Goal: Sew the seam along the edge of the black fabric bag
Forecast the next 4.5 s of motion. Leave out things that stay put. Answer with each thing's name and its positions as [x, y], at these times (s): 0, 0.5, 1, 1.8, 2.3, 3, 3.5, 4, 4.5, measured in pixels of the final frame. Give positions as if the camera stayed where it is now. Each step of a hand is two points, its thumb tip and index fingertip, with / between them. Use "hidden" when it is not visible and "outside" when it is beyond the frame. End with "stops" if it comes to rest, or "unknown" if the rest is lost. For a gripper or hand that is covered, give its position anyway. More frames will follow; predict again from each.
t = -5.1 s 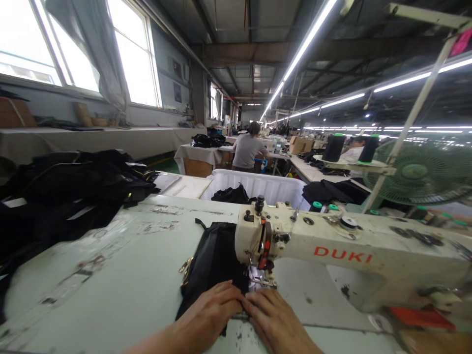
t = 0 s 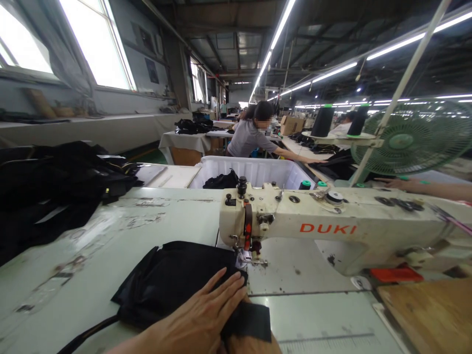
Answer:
black fabric bag with gold zipper: [186, 287] [186, 286] [184, 285] [183, 286] [179, 289] [181, 280] stops
left hand: [205, 330]/[250, 295] [205, 326]/[245, 290] [208, 327]/[244, 287] [215, 331]/[248, 281] [215, 329]/[248, 280] [213, 322]/[241, 273] [218, 309]/[239, 266] [219, 306]/[240, 265] [230, 292]/[239, 266]

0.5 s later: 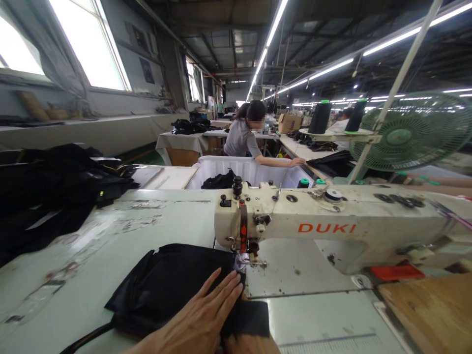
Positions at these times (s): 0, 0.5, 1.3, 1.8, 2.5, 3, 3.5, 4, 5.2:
black fabric bag with gold zipper: [183, 290] [181, 289] [180, 291] [176, 293] [177, 284] [178, 282] [179, 280] [178, 281] [179, 289]
left hand: [203, 331]/[244, 292] [206, 332]/[243, 289] [214, 336]/[247, 283] [214, 334]/[248, 281] [211, 327]/[240, 274] [217, 313]/[238, 267] [218, 309]/[239, 266] [229, 295]/[238, 267] [213, 295]/[216, 297]

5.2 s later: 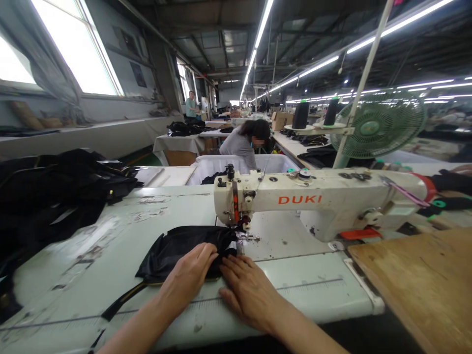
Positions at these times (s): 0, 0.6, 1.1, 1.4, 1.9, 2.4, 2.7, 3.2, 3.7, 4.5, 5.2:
black fabric bag with gold zipper: [189, 253] [188, 252] [191, 251] [188, 253] [188, 249] [189, 250] [188, 248] [198, 244] [192, 245] stops
left hand: [216, 255]/[218, 258] [215, 263]/[228, 253] [208, 269]/[234, 252] [210, 269]/[233, 253] [212, 272]/[236, 253] [222, 261]/[236, 246] [215, 261]/[234, 245] [224, 260]/[227, 265] [214, 272]/[215, 266] [184, 272]/[193, 271] [211, 264]/[218, 255]
right hand: [222, 290]/[218, 269] [222, 274]/[220, 253] [222, 286]/[223, 270] [218, 296]/[226, 276] [245, 259]/[244, 267] [253, 255]/[238, 243] [257, 247]/[245, 235] unknown

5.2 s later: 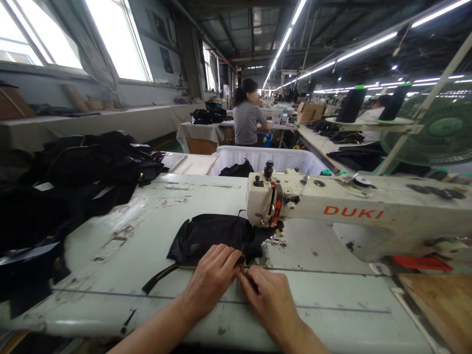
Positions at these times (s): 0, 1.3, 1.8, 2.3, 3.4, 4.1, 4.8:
left hand: [237, 265]/[244, 257] [241, 254]/[245, 254] [250, 277]/[249, 267] [251, 272]/[257, 263] [255, 259]/[260, 261] [249, 250]/[258, 249] [251, 258]/[264, 259]
right hand: [246, 273]/[248, 286] [251, 252]/[253, 254] [260, 265]/[256, 265] [272, 272]/[259, 263] [271, 270]/[259, 263] [271, 270]/[258, 260] [271, 239]/[275, 239]

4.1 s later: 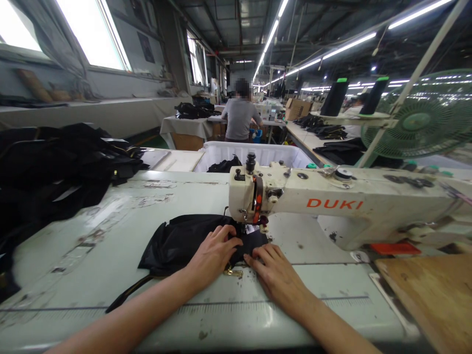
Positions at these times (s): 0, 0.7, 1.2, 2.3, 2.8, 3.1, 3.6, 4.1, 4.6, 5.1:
black fabric bag with gold zipper: [197, 244] [194, 246] [192, 245] [193, 246] [193, 248] [192, 247] [189, 248] [190, 240] [192, 236] [195, 233]
left hand: [235, 247]/[244, 246] [237, 256]/[250, 256] [237, 253]/[244, 253] [226, 247]/[242, 246] [229, 252]/[246, 245] [239, 253]/[248, 249] [235, 255]/[245, 255] [236, 250]/[241, 255] [239, 243]/[245, 246] [237, 252]/[247, 248]
right hand: [257, 267]/[244, 257] [257, 235]/[261, 234] [248, 256]/[239, 247] [259, 254]/[243, 239] [256, 252]/[244, 238] [260, 253]/[245, 240] [260, 257]/[243, 244] [250, 255]/[243, 243] [254, 251]/[245, 237] [259, 255]/[244, 244]

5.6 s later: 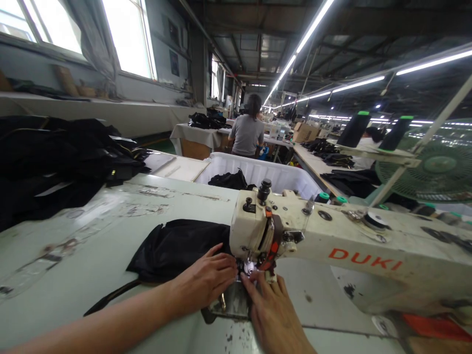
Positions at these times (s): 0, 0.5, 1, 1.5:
left hand: [236, 279]/[242, 281] [236, 272]/[238, 277] [234, 276]/[236, 277] [228, 248]/[230, 231]
right hand: [254, 300]/[242, 275] [255, 298]/[242, 275] [257, 294]/[245, 278] [259, 296]/[247, 284]

